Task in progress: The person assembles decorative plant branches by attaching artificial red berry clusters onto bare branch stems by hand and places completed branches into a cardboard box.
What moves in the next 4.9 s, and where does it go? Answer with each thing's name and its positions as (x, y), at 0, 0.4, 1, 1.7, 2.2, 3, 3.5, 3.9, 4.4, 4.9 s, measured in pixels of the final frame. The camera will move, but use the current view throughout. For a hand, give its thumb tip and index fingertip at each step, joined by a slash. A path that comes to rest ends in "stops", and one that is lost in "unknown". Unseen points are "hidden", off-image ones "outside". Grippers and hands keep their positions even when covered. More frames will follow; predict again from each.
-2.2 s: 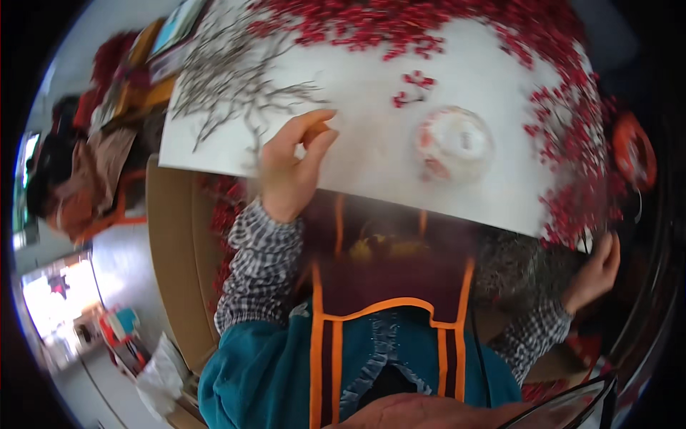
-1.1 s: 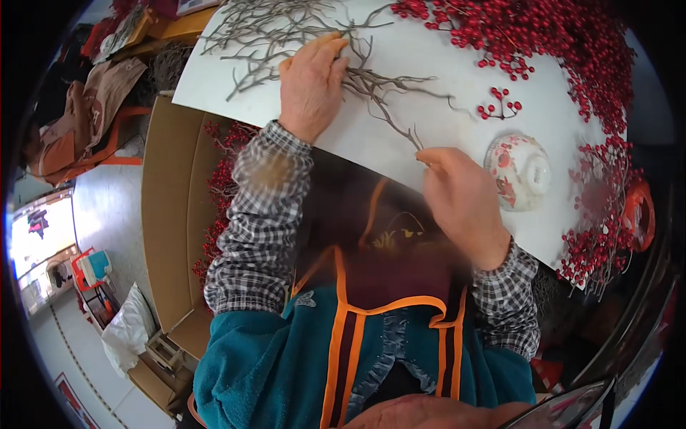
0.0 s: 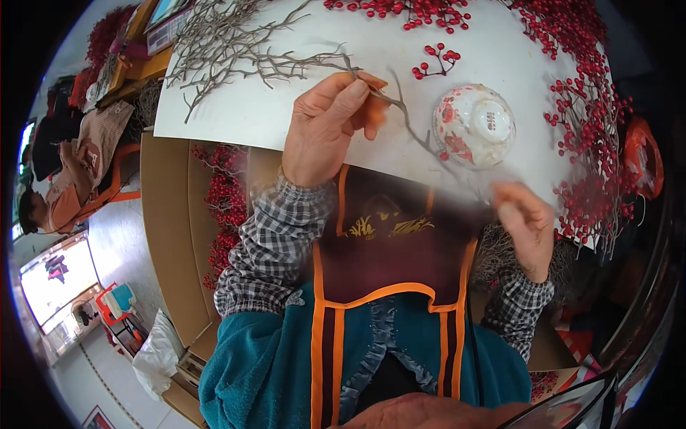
gray-brown branch stem: (409, 123) (463, 133) (488, 162) (493, 147) (484, 143) (472, 145) (470, 147) (467, 148) (465, 151) (462, 153)
red berry cluster: (435, 61) (435, 61) (444, 61) (433, 116) (434, 127) (425, 137) (425, 139) (425, 140) (423, 143) (423, 146)
left hand: (356, 80)/(382, 85) (426, 101)/(445, 114) (426, 73)/(453, 63) (446, 125)/(452, 107) (443, 138)/(451, 121) (430, 145)/(443, 131) (432, 150)/(443, 134) (431, 151)/(443, 134) stops
right hand: (502, 204)/(495, 188) (476, 169)/(485, 136) (507, 168)/(506, 168) (507, 129)/(514, 134) (493, 147)/(492, 139) (463, 152)/(463, 141) (462, 153)/(462, 142) (461, 151)/(461, 140) (461, 154)/(461, 143) (460, 156)/(460, 148)

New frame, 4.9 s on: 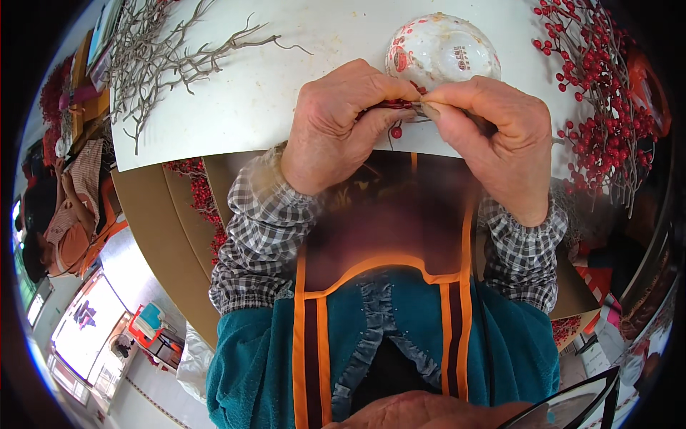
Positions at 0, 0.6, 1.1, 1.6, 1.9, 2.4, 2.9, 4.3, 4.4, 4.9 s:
gray-brown branch stem: (439, 112) (438, 117) (437, 121) (438, 119) (430, 116) (526, 36) (524, 23) (510, 16) (529, 29) (521, 35)
red berry cluster: (390, 107) (396, 112) (392, 118) (381, 112) (340, 100) outside outside outside outside outside
bunch of red berry clusters: hidden hidden hidden hidden outside outside outside (283, 10) (278, 14) (267, 15)
left hand: (397, 109)/(412, 91) (402, 117)/(418, 102) (400, 130)/(411, 107) (390, 117)/(401, 104) (370, 113)/(386, 67) outside outside (310, 64)/(302, 60) (272, 50)/(257, 53) (269, 31)/(267, 8)
right hand: (440, 112)/(438, 101) (438, 111)/(438, 108) (429, 111)/(433, 116) (412, 131)/(424, 110) (468, 153)/(478, 110) (542, 94)/(536, 80) (538, 70)/(539, 47) (528, 63)/(515, 61) (533, 70)/(521, 63) (524, 77)/(521, 67)

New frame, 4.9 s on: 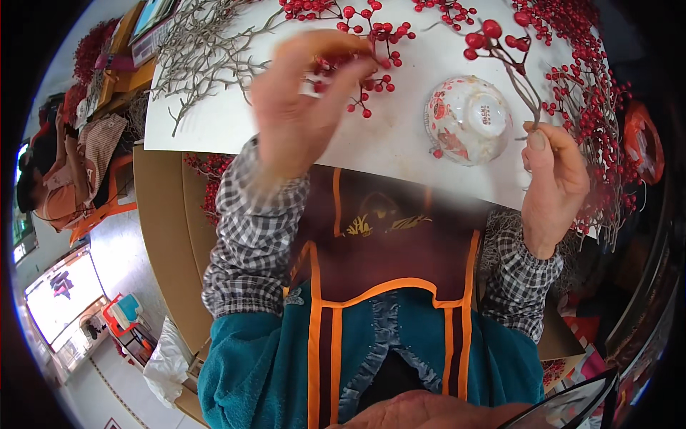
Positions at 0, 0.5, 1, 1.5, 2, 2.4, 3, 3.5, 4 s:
gray-brown branch stem: (533, 102) (480, 94) (479, 97) (475, 131) (468, 135) (462, 138) stops
red berry cluster: (496, 40) (433, 48) (420, 40) (443, 58) (430, 65) (412, 70) (402, 73) (395, 77) (404, 77)
red berry cluster: (348, 73) (398, 152) (412, 160) (422, 170) (419, 174) (420, 179) stops
left hand: (350, 64)/(358, 46) (408, 146)/(413, 131) (419, 154)/(426, 141) (433, 166)/(441, 153) (432, 170)/(441, 159) (433, 176)/(445, 163) (430, 179)/(441, 165) stops
right hand: (531, 135)/(530, 127) (490, 129)/(495, 121) (488, 126)/(493, 122) (460, 158)/(463, 155) (457, 160)/(460, 157) (455, 163)/(461, 163) stops

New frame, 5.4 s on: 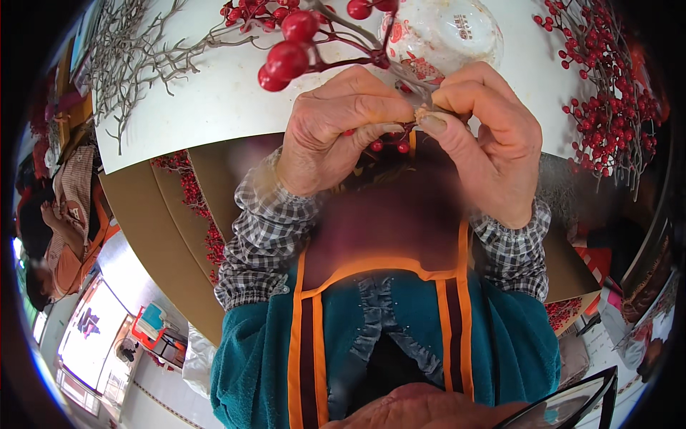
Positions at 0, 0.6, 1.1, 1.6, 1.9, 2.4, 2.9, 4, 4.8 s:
gray-brown branch stem: (420, 90) (431, 85) (457, 60) (530, 48) (558, 64) (569, 78) (552, 62) (528, 53) (479, 44)
red berry cluster: (322, 43) outside outside hidden hidden hidden hidden hidden hidden
red berry cluster: (386, 136) (387, 144) (415, 145) (471, 15) (537, 0) (560, 11) (533, 4) outside outside
red berry cluster: hidden hidden hidden hidden hidden hidden hidden (344, 112) (429, 117)
bunch of red berry clusters: (262, 15) (262, 15) (262, 15) (262, 15) (254, 4) outside outside stops
left hand: (399, 131)/(414, 114) (403, 125)/(413, 111) (415, 112)/(431, 95) (354, 21)/outside outside outside outside (362, 89)/(328, 70) (470, 107)/(470, 93)
right hand: (427, 123)/(433, 111) (447, 136)/(480, 67) (487, 121)/(499, 86) (516, 118)/(523, 90) (537, 118)/(530, 90) (542, 124)/(534, 96) (530, 116)/(526, 94) (512, 107)/(504, 84) (472, 125)/(478, 90)

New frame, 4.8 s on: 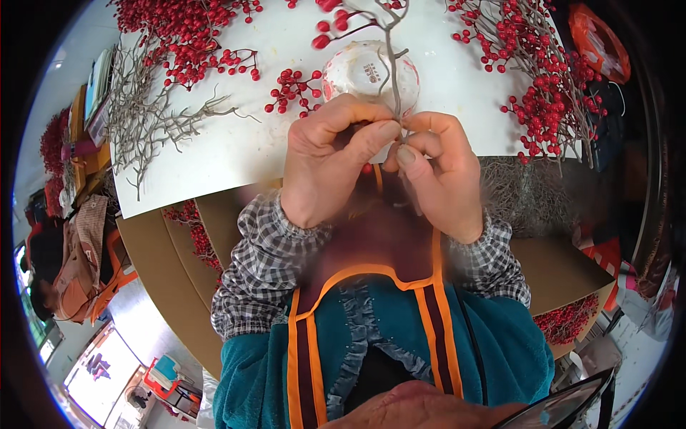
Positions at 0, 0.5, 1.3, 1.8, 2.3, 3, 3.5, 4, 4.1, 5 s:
gray-brown branch stem: (394, 80) (357, 89) (360, 66) (352, 72) (327, 110) (327, 122) (326, 123) (325, 122) (324, 122) (324, 136)
red berry cluster: hidden (233, 44) (228, 67) (230, 70) (215, 108) (216, 107) (216, 107) (217, 108) (217, 108) (221, 98)
red berry cluster: (339, 21) (272, 67) (259, 47) (272, 60) (228, 70) (242, 79) (243, 79) (245, 80) (245, 81) (257, 107)
red berry cluster: (362, 150) (341, 136) (298, 153) (308, 127) (316, 144) (319, 151) (320, 152) (317, 153) (318, 153) (318, 166)
left hand: (393, 134)/(393, 123) (372, 132)/(368, 117) (318, 153)/(311, 135) (327, 150)/(332, 132) (332, 152)/(326, 134) (336, 155)/(329, 137) (337, 155)/(333, 139) (333, 156)/(333, 140) (334, 157)/(333, 141) (337, 164)/(337, 155)
right hand: (405, 149)/(408, 119) (401, 143)/(402, 125) (400, 91)/(395, 81) (391, 86)/(388, 81) (362, 137)/(365, 131) (359, 150)/(361, 145) (358, 151)/(360, 145) (359, 150)/(361, 145) (358, 151)/(360, 145) (356, 157)/(356, 150)

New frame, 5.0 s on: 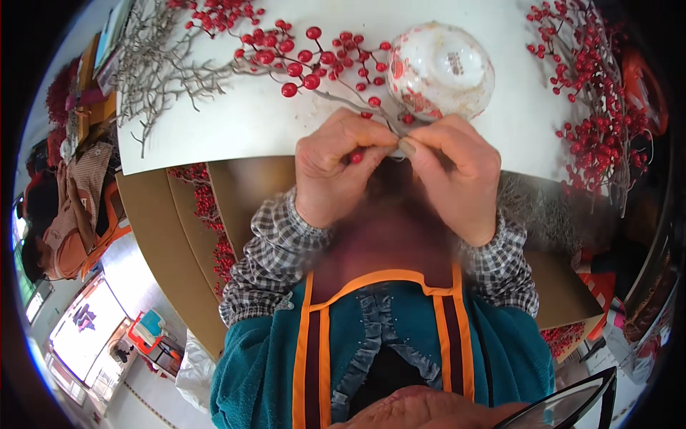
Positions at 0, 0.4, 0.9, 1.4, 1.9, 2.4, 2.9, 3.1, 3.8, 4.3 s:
gray-brown branch stem: (381, 114) (385, 94) (528, 48) (533, 65) (518, 57) (533, 50) (495, 53) (486, 54) (494, 56) (481, 50)
red berry cluster: (265, 47) (252, 53) outside outside outside outside outside outside outside outside
red berry cluster: (308, 64) (275, 18) outside outside outside outside outside hidden hidden hidden
red berry cluster: (367, 145) (358, 133) (509, 75) (519, 69) (521, 64) (533, 72) (515, 59) (506, 49) stops
red berry cluster: (358, 60) (358, 60) (358, 60) (338, 62) (307, 55) (299, 46) (346, 82) (356, 94) (349, 98) (348, 114)
left hand: (387, 146)/(392, 138) (380, 132)/(386, 118) (315, 69)/(300, 40) (333, 67)/(327, 40) (289, 58)/(282, 43) (284, 52)/(289, 53) (354, 78)/(334, 73) (368, 92)/(347, 80) (358, 97)/(338, 81) (341, 93)/(329, 84)
right hand: (413, 144)/(414, 137) (436, 169)/(438, 134) (567, 161)/(561, 128) (536, 136)/(545, 119) (521, 138)/(535, 125) (541, 140)/(556, 125) (511, 126)/(519, 112) (491, 131)/(500, 103) (483, 123)/(489, 92) (475, 113)/(488, 84)

